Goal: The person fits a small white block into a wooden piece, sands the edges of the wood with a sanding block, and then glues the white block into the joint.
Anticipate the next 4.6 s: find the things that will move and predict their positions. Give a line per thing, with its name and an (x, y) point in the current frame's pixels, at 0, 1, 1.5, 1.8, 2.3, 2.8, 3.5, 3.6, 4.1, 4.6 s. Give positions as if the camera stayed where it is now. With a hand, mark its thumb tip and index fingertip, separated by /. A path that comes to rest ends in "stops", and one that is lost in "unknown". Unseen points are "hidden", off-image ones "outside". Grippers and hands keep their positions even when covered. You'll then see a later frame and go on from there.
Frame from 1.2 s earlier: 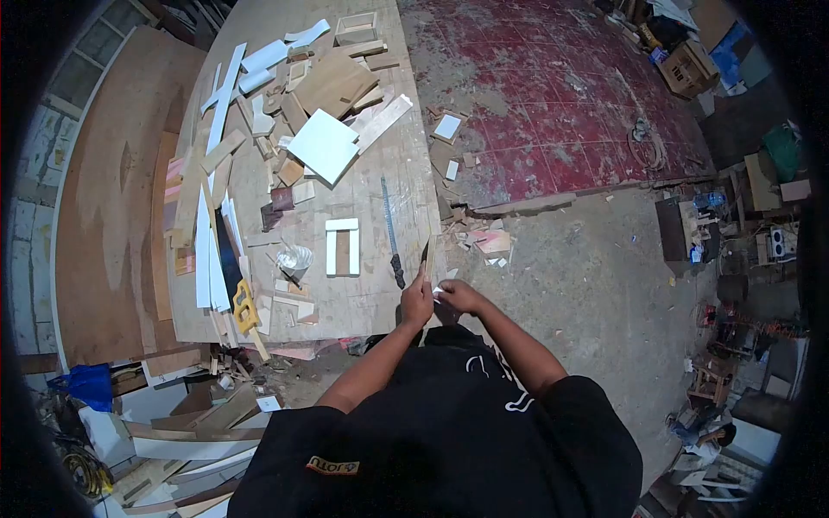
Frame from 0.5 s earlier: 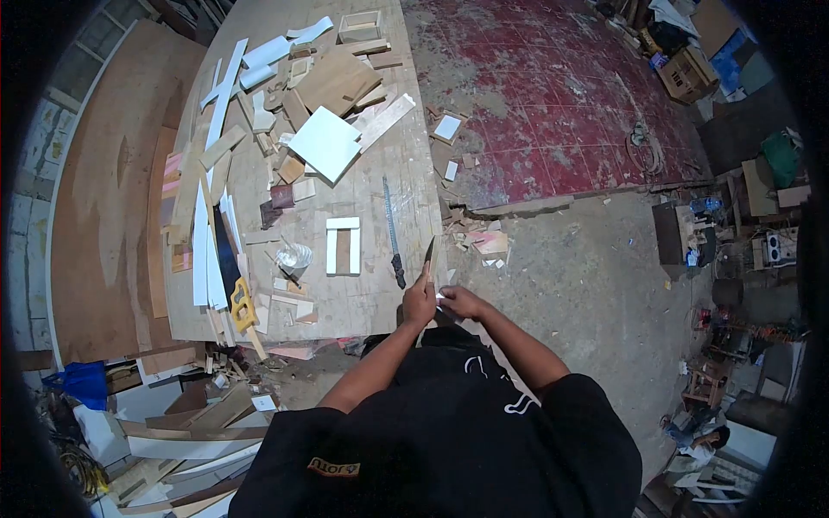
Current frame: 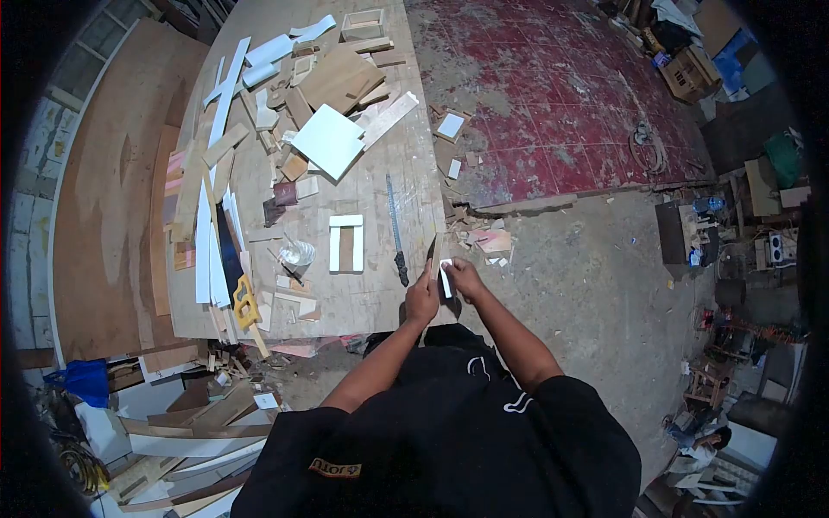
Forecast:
small white block: (446, 277) (461, 262) (457, 263) (456, 252) (454, 269) (448, 250) (442, 271) (445, 254) (449, 285) (455, 251)
right hand: (443, 264)/(442, 271) (458, 256)/(456, 253) (452, 266)/(456, 257) (450, 256)/(456, 255) (445, 268)/(446, 270) (442, 255)/(444, 253) (439, 282)/(441, 275) (438, 265)/(439, 260) (444, 291)/(446, 287) (446, 251)/(446, 255)

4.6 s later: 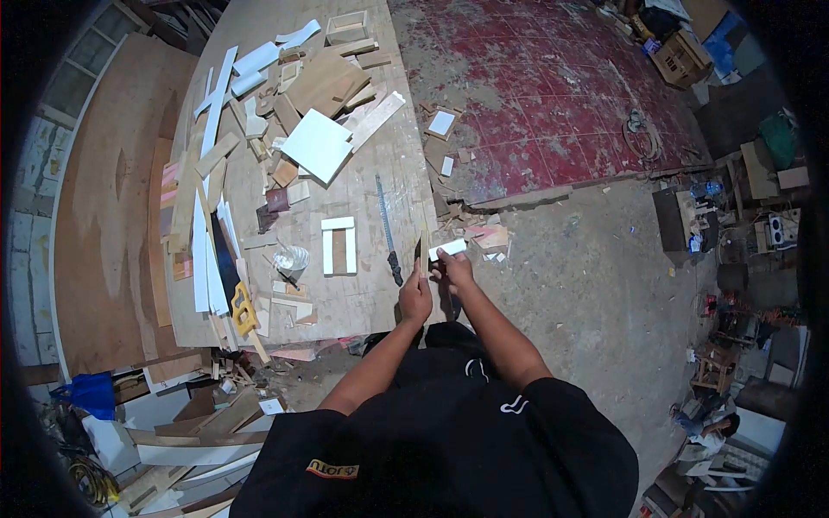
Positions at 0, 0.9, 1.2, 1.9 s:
small white block: (447, 249) (447, 253) (448, 287) (445, 277)
right hand: (438, 248)/(438, 252) (436, 256)/(438, 257) (437, 291)/(437, 293) (436, 281)/(439, 280)

